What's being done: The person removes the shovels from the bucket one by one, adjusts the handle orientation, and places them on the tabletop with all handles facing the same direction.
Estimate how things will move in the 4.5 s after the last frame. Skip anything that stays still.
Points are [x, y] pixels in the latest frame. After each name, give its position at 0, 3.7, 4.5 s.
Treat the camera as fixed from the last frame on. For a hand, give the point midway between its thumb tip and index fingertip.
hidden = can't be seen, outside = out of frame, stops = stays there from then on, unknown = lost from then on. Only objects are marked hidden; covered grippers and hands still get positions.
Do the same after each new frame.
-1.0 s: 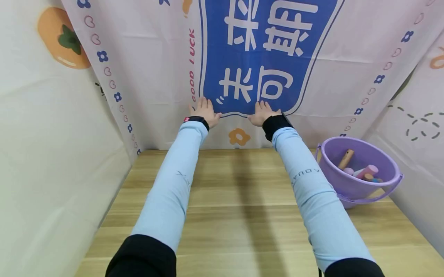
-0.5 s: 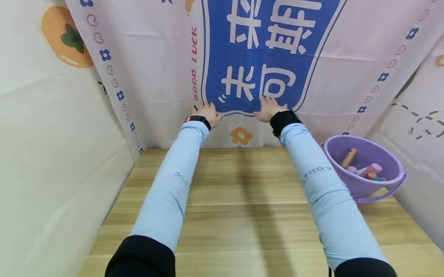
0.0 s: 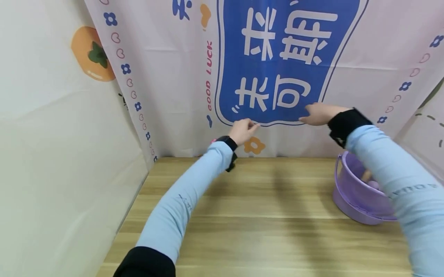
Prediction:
purple shovel with pink handle: hidden [356, 139] [280, 154]
left hand: [251, 127] [321, 157] [278, 156]
right hand: [295, 114] [354, 138] [279, 163]

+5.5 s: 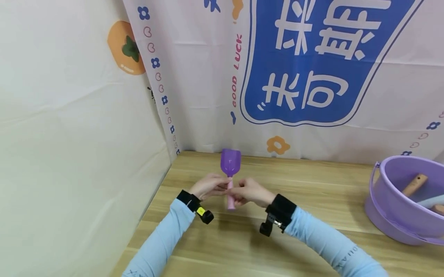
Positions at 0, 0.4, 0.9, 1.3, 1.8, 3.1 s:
purple shovel with pink handle: [230, 177] [206, 188] [191, 197] [191, 197] [191, 197] hidden
left hand: [225, 183] [202, 191] [186, 201] [185, 201] [185, 201] [231, 156]
right hand: [224, 194] [198, 202] [179, 210] [178, 211] [180, 212] [290, 159]

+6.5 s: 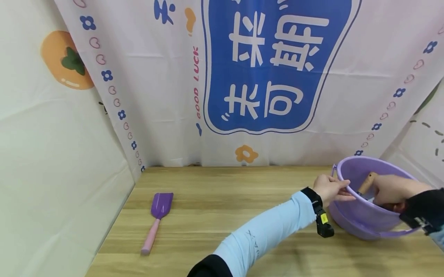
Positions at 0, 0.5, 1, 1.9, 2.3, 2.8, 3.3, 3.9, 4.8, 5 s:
yellow shovel with wooden handle: hidden hidden [371, 177] [260, 188] [225, 192] [184, 202] [163, 221] [169, 227] stops
left hand: [343, 183] [342, 182] [328, 179] [269, 179] [245, 183] [215, 190] [194, 212] [188, 222] stops

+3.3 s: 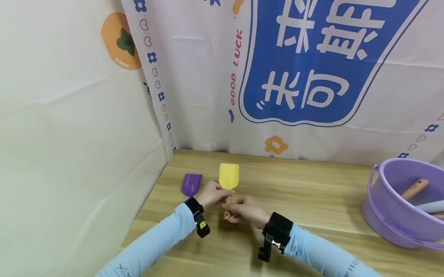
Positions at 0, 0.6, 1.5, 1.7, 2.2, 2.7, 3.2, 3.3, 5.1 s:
yellow shovel with wooden handle: [229, 191] [225, 199] [225, 197] [225, 198] [231, 193] stops
left hand: [225, 196] [217, 205] [216, 203] [216, 203] [218, 196] [250, 180] [300, 173] [317, 173] [390, 187]
right hand: [220, 210] [212, 217] [213, 217] [213, 216] [232, 205] [289, 179] [349, 171] [364, 173] [407, 207]

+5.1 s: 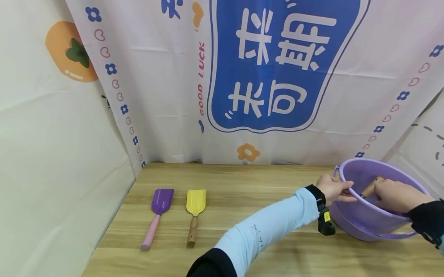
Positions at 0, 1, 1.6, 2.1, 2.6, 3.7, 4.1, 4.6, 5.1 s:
light blue trowel: hidden [389, 169] [314, 168] [286, 173] [268, 179] [227, 210] stops
left hand: [346, 185] [323, 178] [285, 167] [267, 173] [253, 178] [212, 203] stops
right hand: [362, 201] [387, 171] [321, 176] [290, 181] [271, 192] [222, 227] stops

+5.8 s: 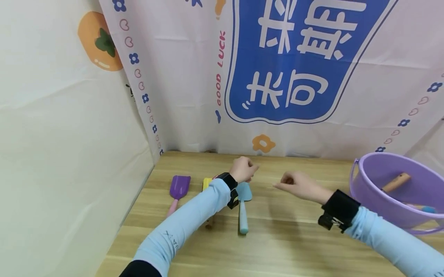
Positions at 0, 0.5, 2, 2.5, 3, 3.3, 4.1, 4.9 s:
purple shovel with pink handle: hidden hidden hidden hidden hidden [404, 186] [351, 165] [304, 174]
left hand: [251, 169] [286, 160] [366, 179] [366, 179] [365, 180] [367, 181] [319, 156] [286, 167]
right hand: [271, 186] [325, 165] unknown

